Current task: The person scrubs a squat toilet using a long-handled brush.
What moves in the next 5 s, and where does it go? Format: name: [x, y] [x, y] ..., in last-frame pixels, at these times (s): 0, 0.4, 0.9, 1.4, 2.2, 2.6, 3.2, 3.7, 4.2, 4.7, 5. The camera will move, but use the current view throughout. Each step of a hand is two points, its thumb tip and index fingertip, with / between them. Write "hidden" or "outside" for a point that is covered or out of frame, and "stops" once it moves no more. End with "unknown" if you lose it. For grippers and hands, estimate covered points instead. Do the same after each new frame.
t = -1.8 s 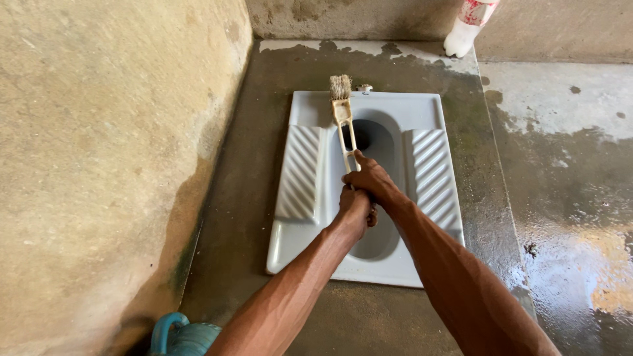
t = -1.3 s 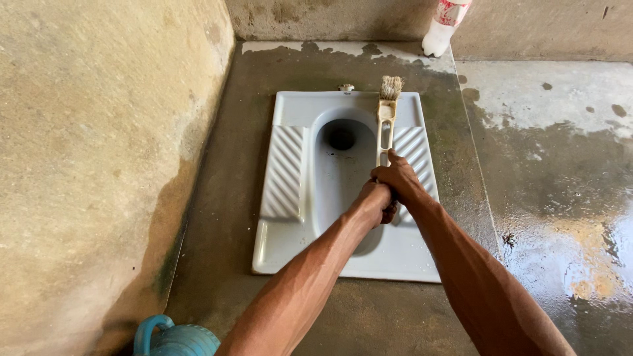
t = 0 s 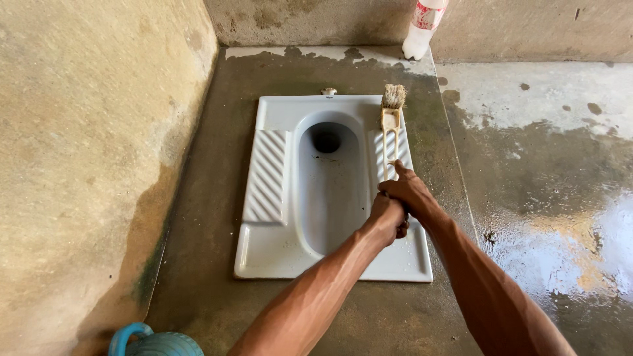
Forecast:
cream long-handled toilet brush: [391, 148] [395, 147] [396, 155] [401, 150] [384, 181] [401, 155] [375, 186] [389, 174] [382, 178] [385, 190] [380, 192]
left hand: [402, 198]/[408, 207] [411, 198]/[418, 210] [415, 210]/[423, 225] [418, 200]/[424, 211] [395, 249]/[410, 261] [407, 212]/[415, 222] [377, 249]/[383, 266] [388, 236]/[397, 250] [382, 241]/[388, 255] [388, 257]/[396, 271] [379, 262]/[387, 276]
right hand: [385, 190]/[397, 167] [392, 192]/[399, 170] [393, 203]/[399, 181] [395, 189]/[404, 165] [380, 234]/[393, 198] [389, 199]/[405, 171] [361, 233]/[384, 202] [369, 218]/[393, 190] [362, 223]/[389, 196] [367, 236]/[393, 207] [357, 235]/[387, 209]

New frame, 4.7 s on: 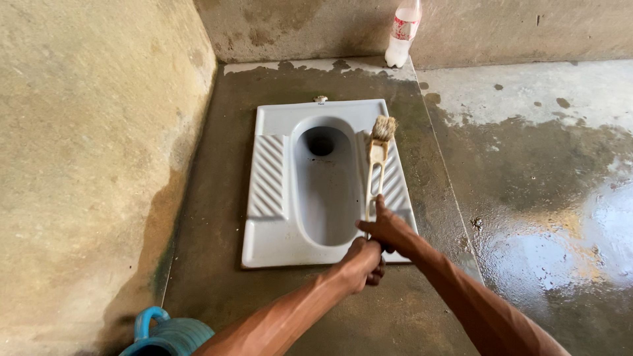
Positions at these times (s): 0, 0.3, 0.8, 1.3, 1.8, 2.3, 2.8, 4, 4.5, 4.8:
cream long-handled toilet brush: [376, 181] [371, 183] [381, 170] [361, 180] [356, 201] [356, 175] [360, 197] [356, 169] stops
left hand: [382, 241]/[390, 253] [374, 245]/[382, 258] [388, 232]/[397, 241] [363, 249]/[374, 255] [368, 270]/[374, 287] [366, 229]/[363, 245] [371, 260]/[367, 274] [368, 222]/[362, 233] [367, 228]/[367, 240] [367, 227]/[370, 240]
right hand: [362, 224]/[384, 197] [352, 223]/[379, 199] [375, 217]/[389, 187] [359, 230]/[374, 193] [364, 254]/[371, 215] [358, 221]/[369, 187] [363, 247]/[371, 211] [357, 210]/[369, 182] [357, 216]/[369, 186] [359, 215]/[370, 185]

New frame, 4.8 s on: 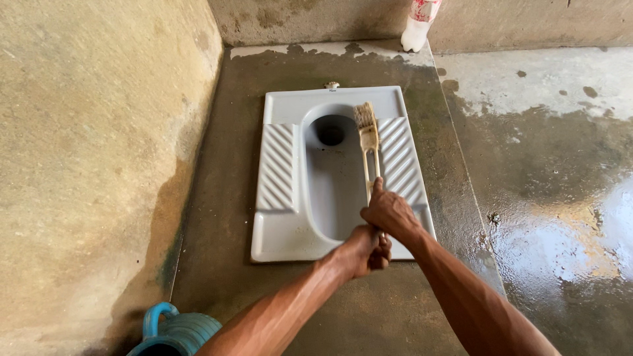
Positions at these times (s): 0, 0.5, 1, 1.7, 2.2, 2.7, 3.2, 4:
cream long-handled toilet brush: [371, 166] [372, 156] [403, 171] [406, 161] [412, 159] [407, 170] [411, 152] [406, 151]
left hand: [380, 224]/[384, 237] [386, 211]/[391, 220] [412, 247]/[420, 250] [412, 225]/[422, 232] [421, 219]/[433, 228] [426, 229]/[440, 243] [419, 207]/[432, 216] [417, 206]/[426, 218]
right hand: [371, 210]/[383, 180] [372, 198]/[387, 169] [394, 219]/[407, 189] [395, 203]/[411, 177] [399, 201]/[404, 189] [402, 218]/[408, 194] [399, 191]/[412, 166] [395, 195]/[411, 168]

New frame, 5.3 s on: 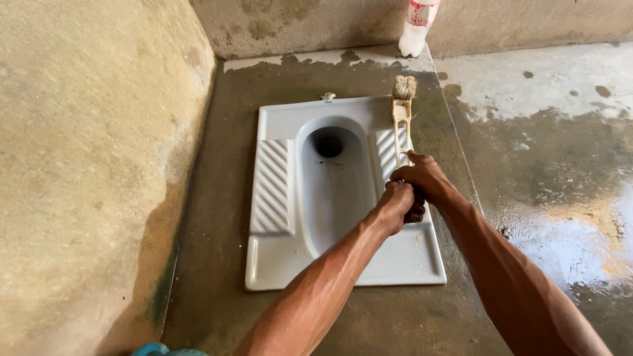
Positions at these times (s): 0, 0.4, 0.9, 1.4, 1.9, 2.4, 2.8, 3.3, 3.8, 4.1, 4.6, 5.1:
cream long-handled toilet brush: [402, 138] [397, 133] [392, 132] [363, 133] [381, 131] [310, 143] [342, 140] [349, 142] [287, 156] [303, 156] [291, 164] [293, 180]
left hand: [412, 190]/[421, 195] [405, 186]/[415, 191] [395, 186]/[404, 189] [383, 184]/[392, 184] [392, 184]/[394, 185] [334, 192]/[339, 193] [356, 192]/[359, 195] [361, 194]/[368, 198] [306, 206]/[314, 207] [322, 206]/[324, 207] [309, 218]/[318, 218] [316, 245]/[323, 249]
right hand: [396, 179]/[412, 154] [390, 174]/[400, 154] [383, 174]/[395, 148] [367, 173]/[375, 144] [376, 172]/[388, 147] [313, 184]/[321, 152] [339, 181]/[350, 156] [348, 184]/[360, 155] [290, 198]/[302, 170] [302, 196]/[315, 168] [292, 210]/[304, 176] [297, 233]/[308, 195]

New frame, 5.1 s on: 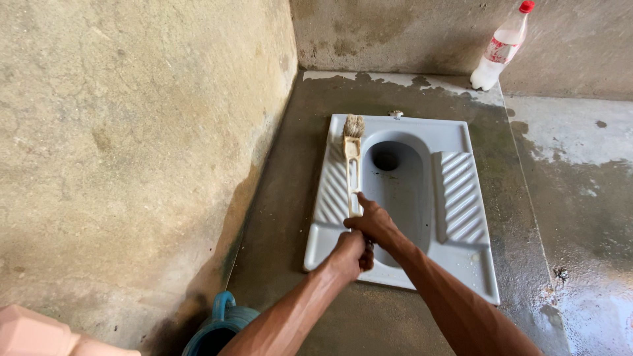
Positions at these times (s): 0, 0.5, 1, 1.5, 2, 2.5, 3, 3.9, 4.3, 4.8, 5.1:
cream long-handled toilet brush: [353, 176] [353, 187] [345, 181] [345, 174] [353, 187] [354, 183] [353, 173] [365, 189] [368, 185] [368, 202] [366, 194]
left hand: [365, 237]/[374, 241] [373, 249]/[383, 255] [357, 243]/[367, 251] [360, 234]/[368, 239] [367, 255]/[379, 261] [369, 245]/[380, 254] [375, 227]/[380, 233] [389, 248]/[401, 255] [389, 246]/[396, 253] [393, 268]/[395, 274] [390, 260]/[389, 264]
right hand: [347, 225]/[361, 193] [356, 240]/[366, 204] [346, 234]/[355, 198] [349, 225]/[355, 192] [355, 243]/[364, 203] [345, 227]/[363, 196] [352, 215]/[365, 185] [362, 232]/[373, 206] [362, 226]/[378, 201] [365, 246]/[377, 220] [362, 234]/[376, 210]

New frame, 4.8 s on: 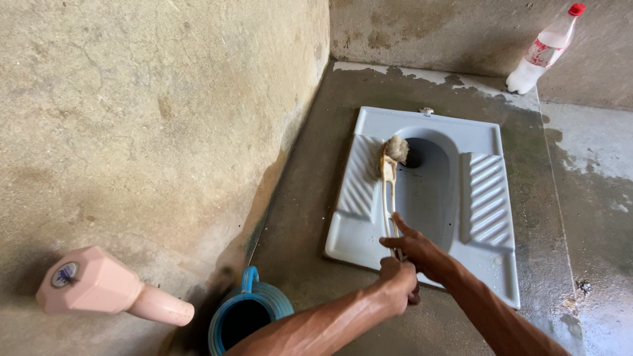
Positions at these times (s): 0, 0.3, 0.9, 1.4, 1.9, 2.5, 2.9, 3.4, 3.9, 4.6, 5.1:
cream long-handled toilet brush: [389, 198] [388, 189] [392, 193] [392, 203] [390, 198] [393, 181] [394, 180] [388, 211] [393, 205] [393, 182] [395, 178]
left hand: [408, 265]/[409, 271] [406, 257]/[404, 261] [405, 260]/[406, 266] [407, 271]/[412, 277] [398, 261]/[409, 273] [403, 232]/[410, 242] [403, 231]/[409, 238] [401, 281]/[412, 292] [399, 270]/[413, 283] [402, 237]/[411, 245] [403, 237]/[411, 243]
right hand: [384, 240]/[396, 216] [381, 228]/[396, 207] [383, 234]/[398, 213] [384, 246]/[389, 229] [378, 237]/[396, 213] [381, 215]/[402, 194] [383, 213]/[403, 191] [379, 255]/[394, 226] [381, 246]/[399, 221] [382, 215]/[400, 197] [384, 210]/[401, 192]

